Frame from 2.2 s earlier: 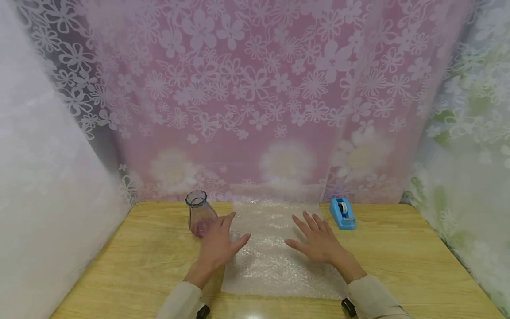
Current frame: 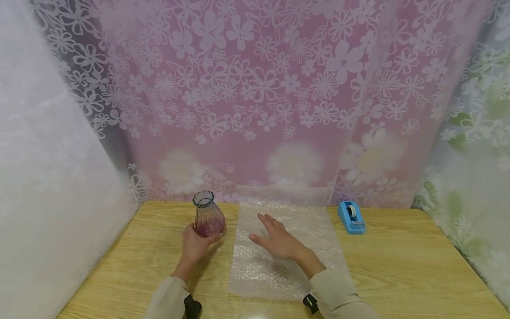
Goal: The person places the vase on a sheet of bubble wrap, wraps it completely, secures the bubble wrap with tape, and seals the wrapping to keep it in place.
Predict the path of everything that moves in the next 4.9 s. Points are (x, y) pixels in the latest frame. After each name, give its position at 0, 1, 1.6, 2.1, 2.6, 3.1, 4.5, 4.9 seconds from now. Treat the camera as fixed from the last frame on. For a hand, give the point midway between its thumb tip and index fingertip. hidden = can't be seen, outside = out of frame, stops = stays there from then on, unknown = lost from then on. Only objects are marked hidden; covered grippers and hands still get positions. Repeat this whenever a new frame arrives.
purple and blue glass vase: (208, 215) (207, 215) (204, 215) (193, 215) (203, 210) (223, 205) (276, 221) (283, 228)
left hand: (215, 228) (216, 224) (214, 223) (206, 224) (213, 221) (231, 216) (269, 226) (275, 230)

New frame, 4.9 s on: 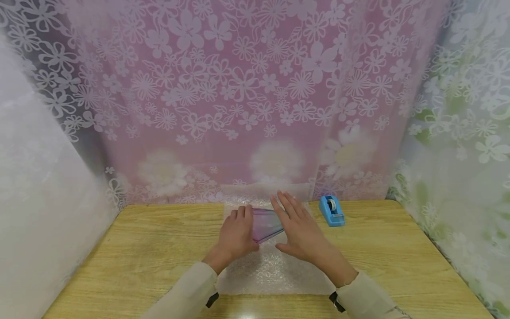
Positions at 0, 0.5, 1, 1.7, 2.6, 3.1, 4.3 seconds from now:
purple and blue glass vase: (267, 224) (274, 228) (277, 231) (277, 234) (281, 236) (282, 240) (282, 254)
left hand: (260, 227) (265, 228) (269, 231) (268, 233) (271, 236) (272, 239) (271, 250)
right hand: (279, 222) (281, 225) (285, 229) (288, 233) (291, 235) (282, 239) (282, 253)

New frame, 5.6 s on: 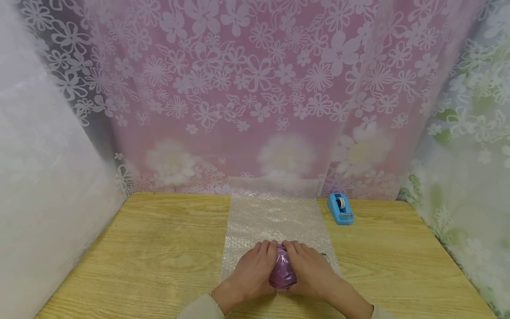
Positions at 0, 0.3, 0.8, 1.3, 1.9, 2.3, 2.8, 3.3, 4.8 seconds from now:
right hand: (287, 267) (286, 266) (286, 265) (284, 263) (290, 256) (287, 259) (287, 257) (289, 256) (288, 271)

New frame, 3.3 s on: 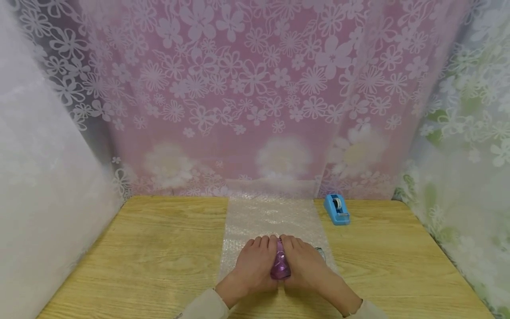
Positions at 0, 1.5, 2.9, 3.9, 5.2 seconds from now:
left hand: (282, 258) (282, 273) (286, 268) stops
right hand: (286, 258) (286, 272) (285, 263) stops

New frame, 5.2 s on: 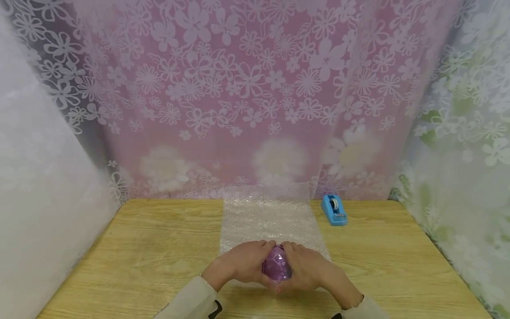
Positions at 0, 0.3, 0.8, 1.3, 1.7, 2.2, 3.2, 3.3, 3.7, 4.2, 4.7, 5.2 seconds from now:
left hand: (283, 268) (280, 264) (279, 270) (278, 268) (282, 261) (282, 260) (275, 258) stops
right hand: (283, 268) (282, 268) (283, 271) (281, 271) (280, 264) (282, 261) (281, 261) (281, 262) (280, 252) (283, 273) (282, 267) (280, 268)

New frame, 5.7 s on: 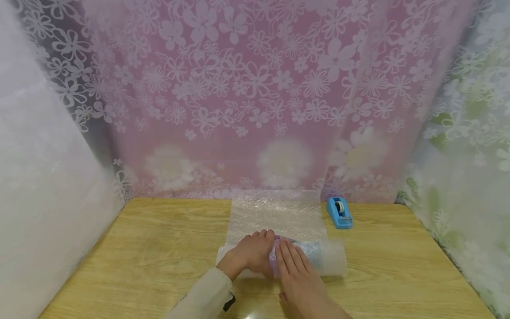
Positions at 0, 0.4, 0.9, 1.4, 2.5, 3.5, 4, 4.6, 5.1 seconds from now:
purple and blue glass vase: (287, 256) (287, 254) (287, 254) (286, 251) (288, 263) (289, 264) (286, 263) (286, 261) (287, 267)
sheet of bubble wrap: (279, 236) (279, 235) (279, 235) (278, 234) (284, 246) (283, 250) (281, 249) (282, 247) (282, 252)
right hand: (282, 270) (285, 254) (287, 254) (288, 241) (287, 261) (285, 265) (287, 264) (289, 266) (284, 271)

